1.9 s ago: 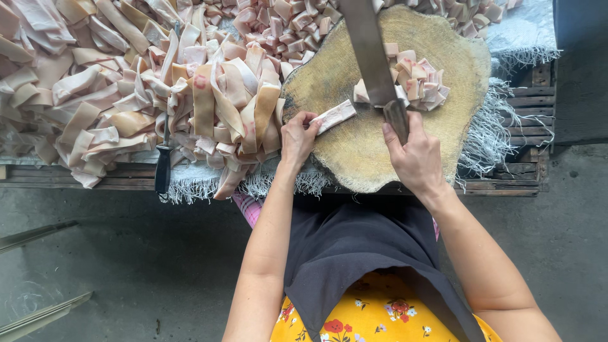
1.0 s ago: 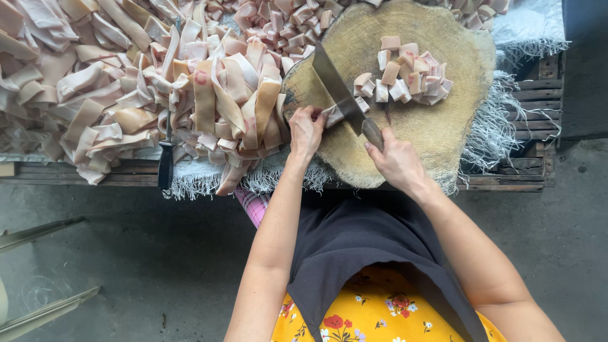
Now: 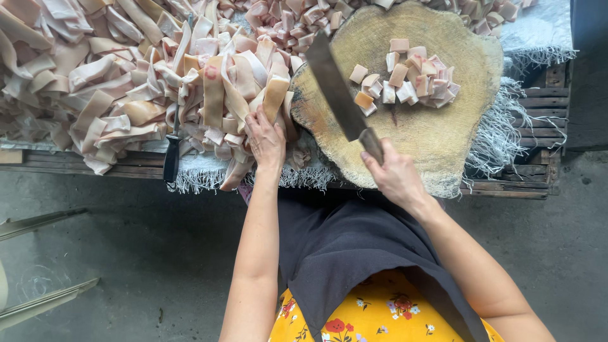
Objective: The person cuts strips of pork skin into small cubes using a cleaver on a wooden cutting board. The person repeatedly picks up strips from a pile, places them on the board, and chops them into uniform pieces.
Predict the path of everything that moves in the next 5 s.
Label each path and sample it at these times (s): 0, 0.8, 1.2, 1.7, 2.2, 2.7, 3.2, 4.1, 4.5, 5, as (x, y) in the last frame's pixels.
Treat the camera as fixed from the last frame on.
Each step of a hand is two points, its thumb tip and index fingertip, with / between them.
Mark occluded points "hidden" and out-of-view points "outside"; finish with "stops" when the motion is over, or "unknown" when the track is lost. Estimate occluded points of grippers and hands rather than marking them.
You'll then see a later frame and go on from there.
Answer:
cleaver with wooden handle: (340, 95) (399, 93) (394, 66) (376, 81) (359, 86) (348, 92) (344, 94) (377, 60) (347, 98) (336, 101)
tan and white pork skin strip: (273, 101) (347, 100) (343, 108) (338, 114) (337, 110) (336, 116) (341, 116) (347, 112) (340, 120) (337, 122)
left hand: (277, 123)/(260, 103) (332, 97)/(340, 102) (323, 112)/(314, 117) (323, 116)/(316, 116) (326, 113)/(320, 113) (329, 110)/(324, 110) (334, 111)/(328, 106) (336, 115)/(328, 110) (336, 116)/(329, 113) (326, 116)/(320, 108)
right hand: (366, 153)/(375, 151) (407, 145)/(423, 145) (410, 133)/(422, 127) (395, 134)/(406, 129) (381, 139)/(393, 136) (372, 139)/(387, 127) (368, 142)/(382, 136) (393, 127)/(405, 121) (371, 146)/(383, 145) (359, 152)/(373, 145)

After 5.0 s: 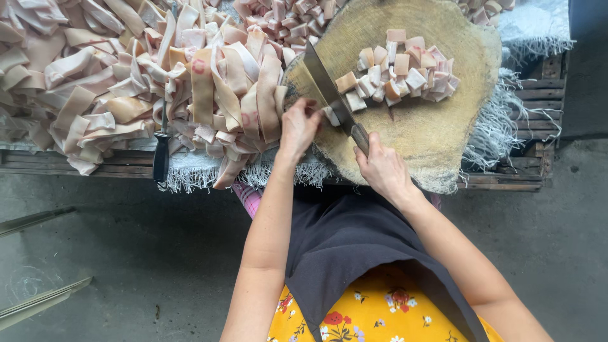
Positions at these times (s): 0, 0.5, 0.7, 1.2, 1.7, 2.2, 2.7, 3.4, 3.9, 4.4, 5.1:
cleaver with wooden handle: (330, 93) (350, 53) (327, 97) (396, 78) (397, 80) (397, 80) (398, 79) (399, 77) (397, 45) (371, 57) (383, 40)
tapered pale pork skin strip: (269, 84) (269, 84) (265, 73) (263, 104) (306, 94) (346, 76) (351, 75) (355, 72) (338, 94) (332, 99) (342, 98)
left hand: (319, 109)/(313, 101) (304, 106)/(301, 92) (286, 90)/(274, 80) (262, 117)/(255, 101) (282, 80)/(287, 66) (324, 105)/(311, 99) (329, 102)/(324, 102) (335, 99)/(325, 90) (310, 104)/(306, 98) (310, 109)/(307, 105) (324, 103)/(323, 101)
right hand: (354, 146)/(368, 139) (367, 124)/(378, 120) (355, 157)/(366, 149) (409, 135)/(424, 132) (408, 137)/(425, 134) (408, 138)/(425, 136) (409, 137)/(425, 134) (408, 138)/(424, 132) (406, 118)/(419, 108) (391, 119)/(404, 115) (393, 113)/(406, 101)

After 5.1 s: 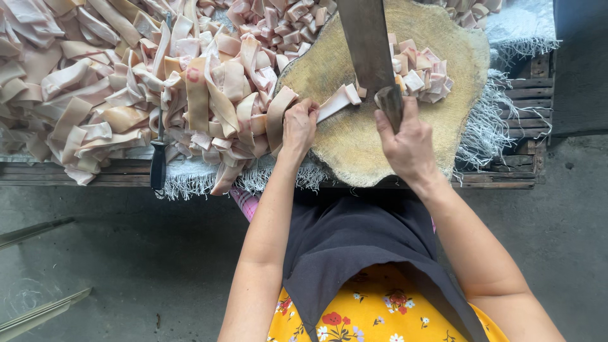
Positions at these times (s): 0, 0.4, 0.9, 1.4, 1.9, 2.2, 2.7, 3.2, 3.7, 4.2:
cleaver with wooden handle: (368, 48) (350, 62) (342, 72) (332, 88) (330, 99) (389, 79) (388, 81) (366, 61) (379, 46) (333, 73)
tapered pale pork skin strip: (333, 104) (333, 104) (329, 111) (322, 117) hidden hidden hidden hidden hidden hidden
long thick pink pork skin strip: (277, 114) (277, 114) (277, 114) (277, 114) (275, 104) (252, 115) (334, 115) (325, 124) (308, 108) (301, 112)
left hand: (315, 109)/(314, 107) (318, 110)/(318, 107) (317, 109)/(319, 106) (306, 110)/(305, 107) (280, 117)/(268, 99) (258, 106)/(253, 103) (301, 120)/(293, 108) (294, 142)/(290, 135) (288, 125)/(285, 118) (274, 129)/(271, 122)
right hand: (380, 117)/(393, 105) (377, 128)/(389, 118) (366, 133)/(379, 126) (360, 137)/(372, 136) (358, 150)/(370, 147) (405, 135)/(420, 131) (401, 139)/(415, 137) (377, 136)/(394, 129) (395, 112)/(408, 107) (360, 127)/(373, 118)

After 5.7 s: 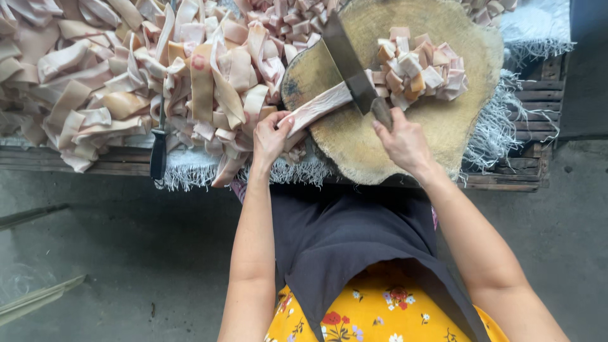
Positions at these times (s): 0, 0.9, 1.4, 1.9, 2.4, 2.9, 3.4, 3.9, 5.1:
cleaver with wooden handle: (350, 68) (380, 47) (389, 41) (367, 52) (345, 70) (336, 56) (362, 61) (329, 87) (305, 106)
long thick pink pork skin strip: (316, 107) (318, 112) (321, 107) (324, 109) (329, 107) (319, 107) (318, 108) (321, 108) hidden
left hand: (290, 123)/(287, 117) (300, 121)/(297, 115) (308, 114)/(304, 107) (313, 111)/(308, 103) (321, 111)/(316, 108) (305, 108)/(301, 103) (309, 111)/(307, 103) (316, 108)/(310, 107) (292, 148)/(283, 132)
right hand: (375, 125)/(387, 120) (381, 116)/(393, 109) (391, 110)/(402, 110) (385, 119)/(399, 110) (371, 133)/(382, 125) (365, 129)/(379, 115) (382, 121)/(396, 115) (354, 144)/(367, 136) (343, 154)/(354, 149)

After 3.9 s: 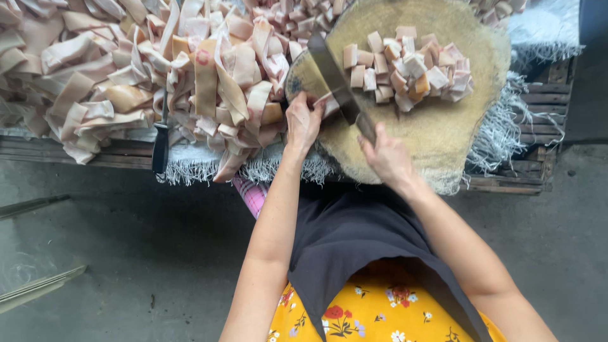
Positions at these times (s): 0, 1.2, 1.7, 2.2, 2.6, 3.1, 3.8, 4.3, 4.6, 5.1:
cleaver with wooden handle: (335, 84) (311, 102) (388, 77) (403, 50) (365, 72) (351, 79) (346, 60) (392, 58) (372, 69) (329, 94)
narrow white pork skin strip: hidden (295, 133) (315, 99) (336, 98) (326, 108) (329, 105) (335, 98) (341, 88) (326, 113) (321, 118)
left hand: (321, 105)/(315, 104) (295, 144)/(286, 127) (303, 109)/(303, 101) (315, 107)/(311, 103) (309, 109)/(307, 105) (315, 108)/(314, 104) (323, 108)/(323, 106) (346, 95)/(336, 91) (315, 109)/(311, 104) (311, 112)/(310, 108)
right hand: (359, 142)/(372, 135) (347, 153)/(358, 148) (404, 134)/(418, 134) (406, 126)/(416, 122) (388, 129)/(399, 123) (375, 136)/(387, 131) (374, 135)/(385, 126) (405, 139)/(412, 136) (391, 146)/(399, 143) (356, 148)/(369, 142)

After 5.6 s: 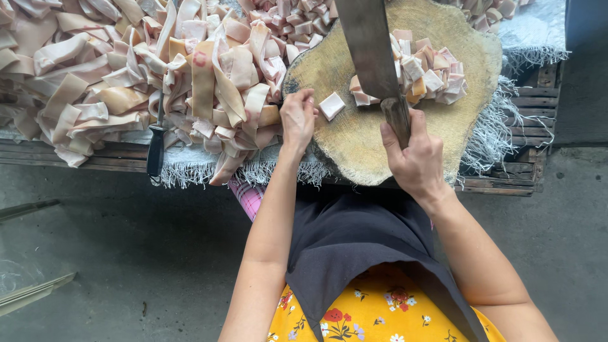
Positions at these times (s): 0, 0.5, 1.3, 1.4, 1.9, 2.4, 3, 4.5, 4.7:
cleaver with wooden handle: (370, 49) (331, 87) (372, 78) (371, 77) (365, 78) (367, 78) (370, 78) (353, 53) (362, 50)
curved pink pork skin strip: (225, 168) (225, 168) (228, 159) (229, 159) (168, 137) (225, 100) (237, 98) stops
flat pale pink pork skin strip: (255, 106) (255, 106) (255, 106) (255, 106) (255, 106) (255, 106) (313, 92) (319, 103) (326, 101)
left hand: (309, 99)/(312, 93) (318, 109)/(314, 102) (238, 164)/(218, 155) (236, 163)/(221, 159) (169, 141)/(164, 128) (230, 106)/(219, 83) (320, 81)/(321, 81) (305, 107)/(304, 102) (311, 106)/(309, 101)
right hand: (384, 129)/(396, 118) (363, 139)/(373, 134) (387, 133)/(404, 131) (387, 134)/(405, 130) (382, 137)/(401, 133) (383, 139)/(402, 132) (385, 139)/(402, 134) (376, 122)/(388, 112) (369, 123)/(381, 118)

